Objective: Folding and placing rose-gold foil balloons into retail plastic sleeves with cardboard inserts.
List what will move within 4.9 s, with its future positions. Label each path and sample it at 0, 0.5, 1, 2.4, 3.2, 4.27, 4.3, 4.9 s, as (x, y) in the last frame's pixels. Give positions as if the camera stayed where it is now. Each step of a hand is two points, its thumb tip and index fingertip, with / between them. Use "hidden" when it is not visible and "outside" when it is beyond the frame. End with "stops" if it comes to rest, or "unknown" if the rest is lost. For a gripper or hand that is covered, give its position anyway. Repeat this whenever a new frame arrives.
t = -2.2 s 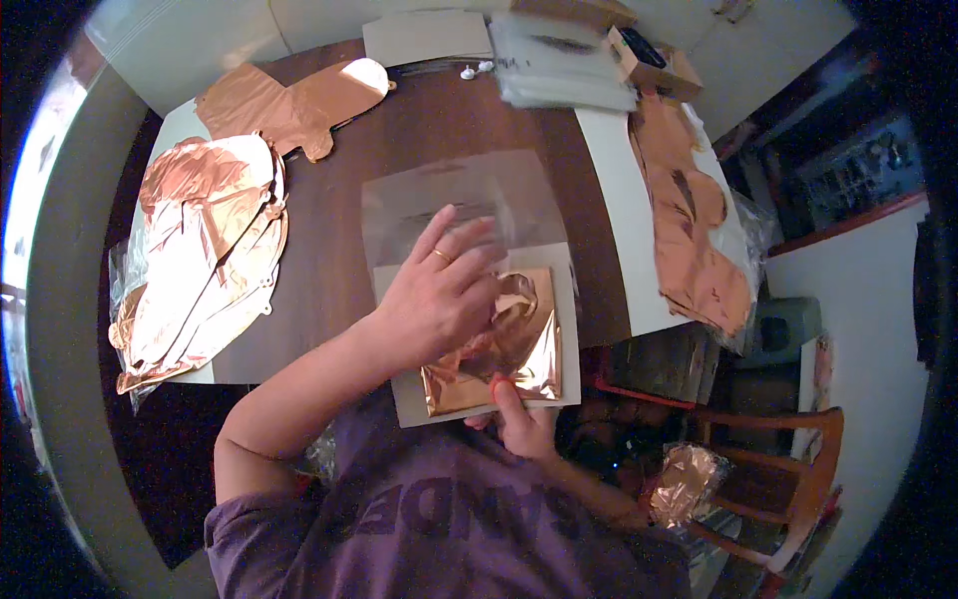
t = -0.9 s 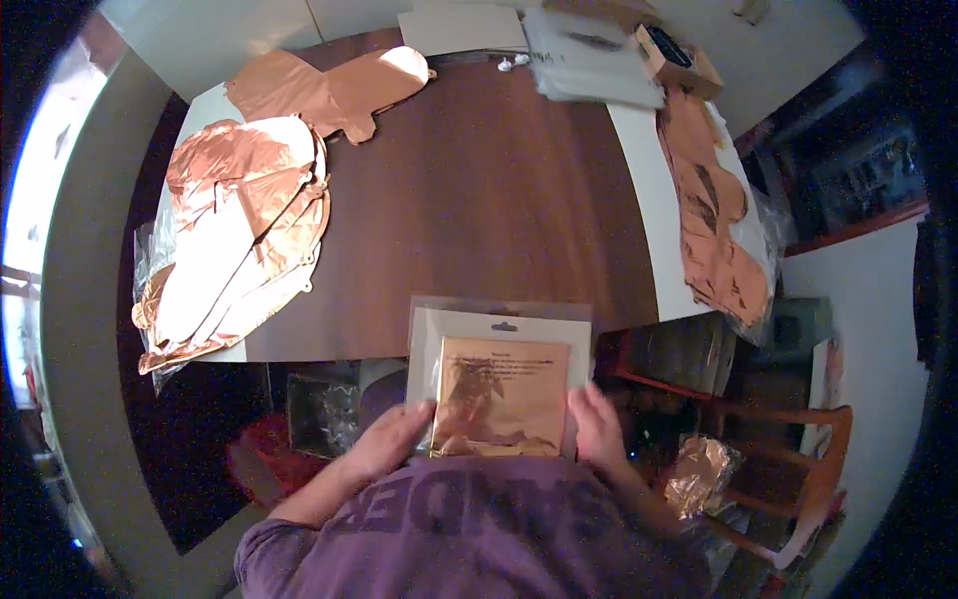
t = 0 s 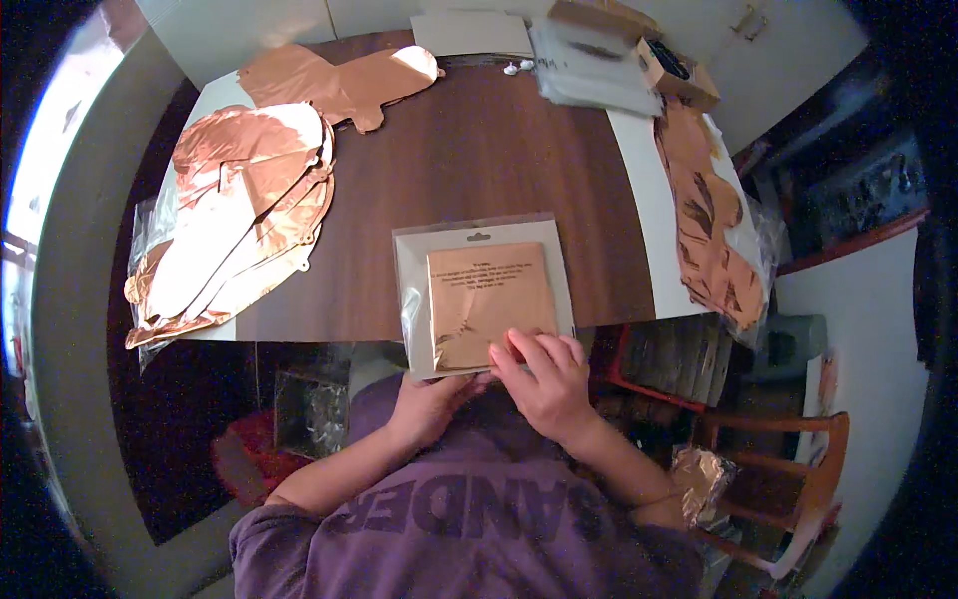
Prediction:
folded rose-gold balloon on cardboard insert: (488, 302) (473, 296) (474, 283) (483, 272) (477, 270) (486, 276) stops
clear plastic sleeve: (484, 297) (470, 292) (468, 280) (478, 272) stops
thin plastic straw: hidden hidden hidden hidden hidden (467, 81) (470, 84) (570, 311)
left hand: (467, 368)/(472, 346) (460, 366)/(466, 349) (438, 316)/(419, 301) (452, 345)/(465, 278) (455, 343)/(467, 278) (485, 355)/(494, 303) (486, 355)/(494, 304) (490, 342)/(494, 310)
right hand: (503, 372)/(499, 348) (496, 363)/(489, 345) (536, 363)/(541, 366) (563, 347)/(574, 341) (541, 341)/(533, 285) (486, 85)/(488, 78) (487, 88)/(489, 81) (587, 320)/(586, 309)

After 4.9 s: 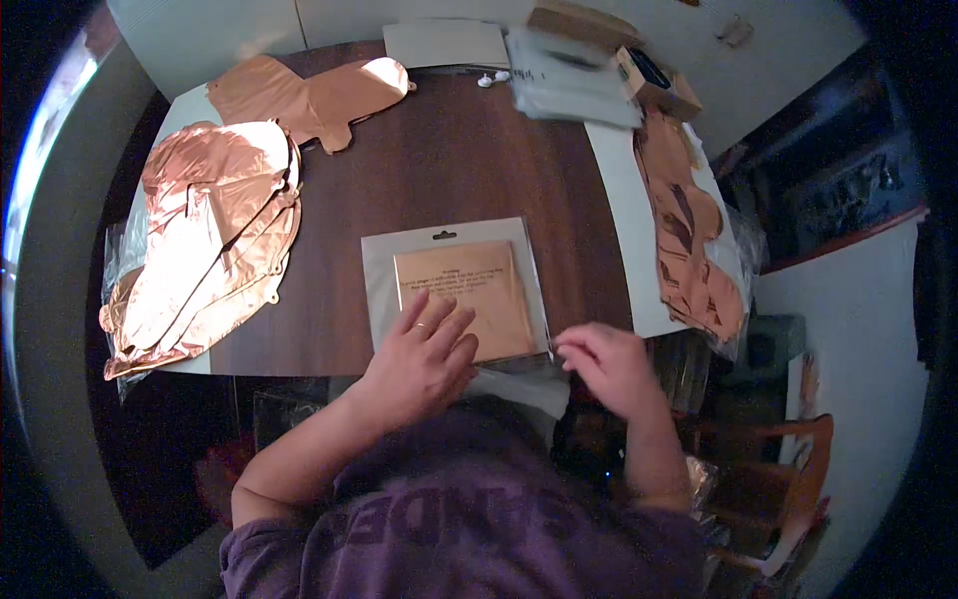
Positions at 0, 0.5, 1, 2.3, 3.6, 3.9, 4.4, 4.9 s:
folded rose-gold balloon on cardboard insert: (461, 299) (469, 301) (466, 300) (451, 287) (454, 289) (454, 290) (454, 285) (435, 295)
clear plastic sleeve: (455, 299) (463, 301) (460, 300) (448, 288) (452, 290) (453, 291) (452, 287) (431, 295)
left hand: (466, 371)/(469, 339) (468, 362)/(471, 349) (468, 371)/(468, 350) (488, 382)/(512, 335) (489, 391)/(513, 336) (494, 392)/(512, 334) (490, 387)/(511, 330) (399, 400)/(401, 385)
right hand: (565, 347)/(564, 336) (543, 355)/(552, 341) (545, 369)/(544, 332) (541, 385)/(546, 377) (524, 415)/(530, 410) (541, 371)/(547, 364) (511, 427)/(514, 426) (520, 371)/(528, 363)

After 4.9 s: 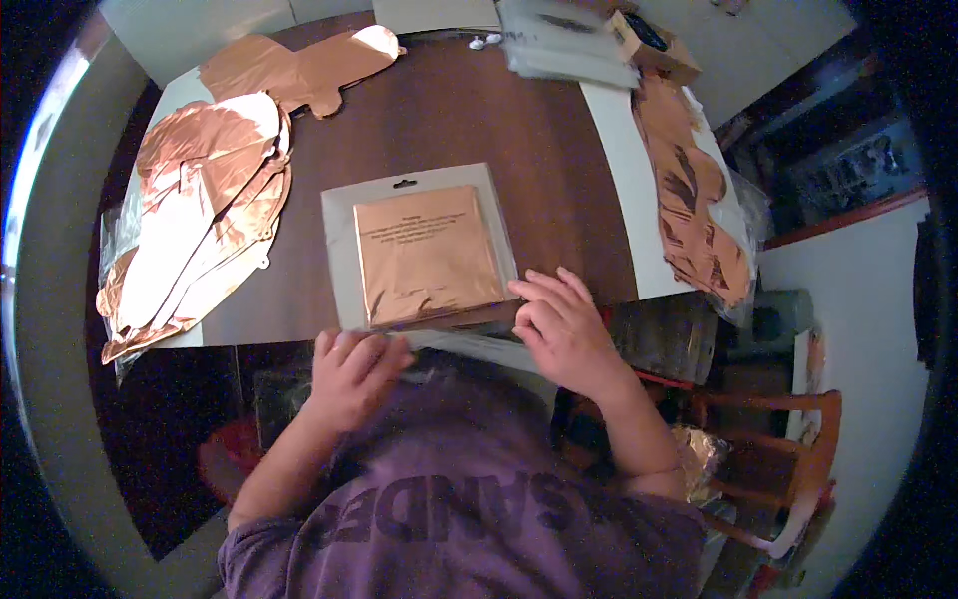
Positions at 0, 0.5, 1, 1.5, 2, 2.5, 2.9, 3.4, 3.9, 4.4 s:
folded rose-gold balloon on cardboard insert: (425, 253) (434, 247) (437, 247) (436, 248) (438, 247) (441, 272) (434, 260) (537, 387) (660, 338) hidden
clear plastic sleeve: (421, 253) (429, 247) (433, 247) (433, 248) (434, 248) (438, 268) (429, 256) (531, 379) (660, 338) hidden
left hand: (391, 365)/(392, 348) (266, 404)/(280, 405) (245, 388)/(266, 372) (241, 386)/(248, 376) (269, 379)/(251, 356) (378, 344)/(367, 343) (394, 356)/(402, 299) (468, 438)/(515, 422) (413, 397)/(432, 380) (309, 347)/(309, 321)
right hand: (517, 331)/(524, 322) (521, 337)/(528, 329) (524, 344)/(527, 324) (517, 344)/(508, 298) (521, 339)/(509, 297) (516, 324)/(528, 318) (513, 298)/(539, 269) (599, 368)/(595, 339) (673, 355)/(675, 354) (598, 271)/(601, 263)

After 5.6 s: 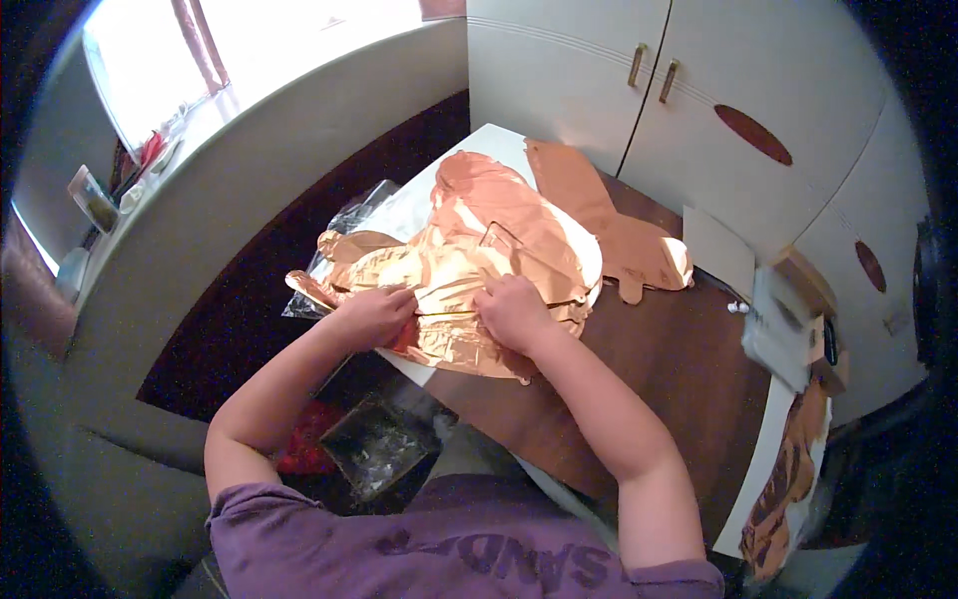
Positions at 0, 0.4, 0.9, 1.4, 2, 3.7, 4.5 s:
rose-gold letter A balloon: (472, 252) (470, 248) (516, 192) (620, 404) (688, 411) (697, 421) (697, 421)
rose-gold ampersand balloon: (789, 479) (789, 479) (789, 479) (789, 479) (789, 479) (783, 456) (783, 467)
left hand: (402, 323)/(408, 307) (407, 300)/(402, 294) (462, 296)/(463, 254) (455, 287)/(449, 248) (514, 473)/(524, 460) (691, 416)/(707, 395) (767, 468)/(785, 431)
right hand: (481, 312)/(486, 306) (451, 300)/(455, 291) (523, 202)/(520, 209) (655, 477)/(654, 466) (730, 474)/(732, 454) (780, 428)/(782, 438) (782, 438)/(783, 441)

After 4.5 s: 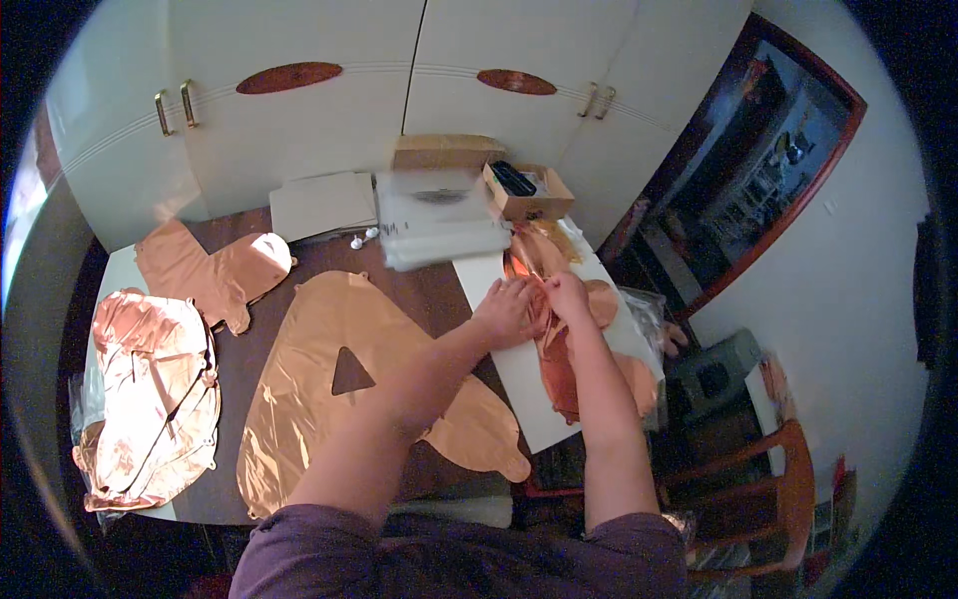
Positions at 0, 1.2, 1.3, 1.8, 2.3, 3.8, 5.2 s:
rose-gold ampersand balloon: (561, 311) (580, 310) (578, 307) (781, 396) (603, 300) (377, 342) (377, 342)
left hand: (541, 328)/(530, 284) (542, 292)/(548, 277) (563, 323)/(572, 292) (556, 346)/(546, 288) (470, 335)/(474, 311) (236, 319)/(238, 309) (232, 298)/(227, 275)
right hand: (542, 287)/(545, 288) (628, 289)/(625, 292) (620, 289)/(616, 293) (827, 373)/(820, 357) (607, 307)/(606, 295) (263, 325)/(259, 314) (255, 302)/(260, 292)

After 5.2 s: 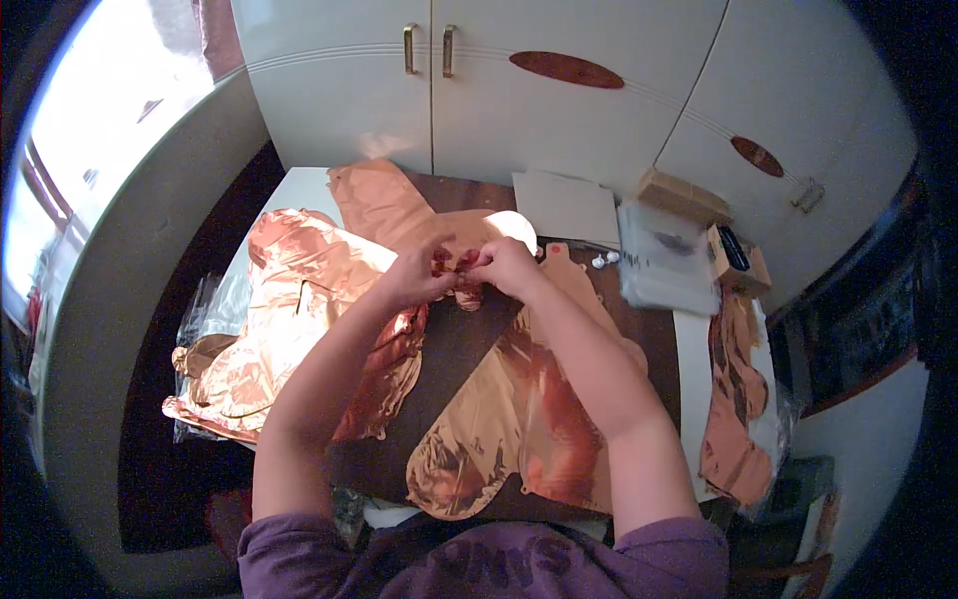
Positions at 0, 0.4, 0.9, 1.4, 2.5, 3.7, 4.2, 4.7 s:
rose-gold letter Y balloon: (437, 232) (438, 230) (386, 138) (450, 175) (579, 425) (589, 431) stops
left hand: (450, 267)/(449, 241) (456, 272)/(456, 263) (358, 130)/(354, 134) (497, 188)/(507, 174) (531, 432)/(540, 394) (506, 456)/(529, 420) (557, 455)/(575, 423) (575, 466)/(597, 439)
right hand: (470, 278)/(477, 270) (466, 250)/(465, 248) (451, 280)/(477, 245) (553, 244)/(583, 173) (616, 490)/(617, 474) (626, 495)/(616, 496) (630, 494)/(627, 491) (639, 492)/(638, 495)

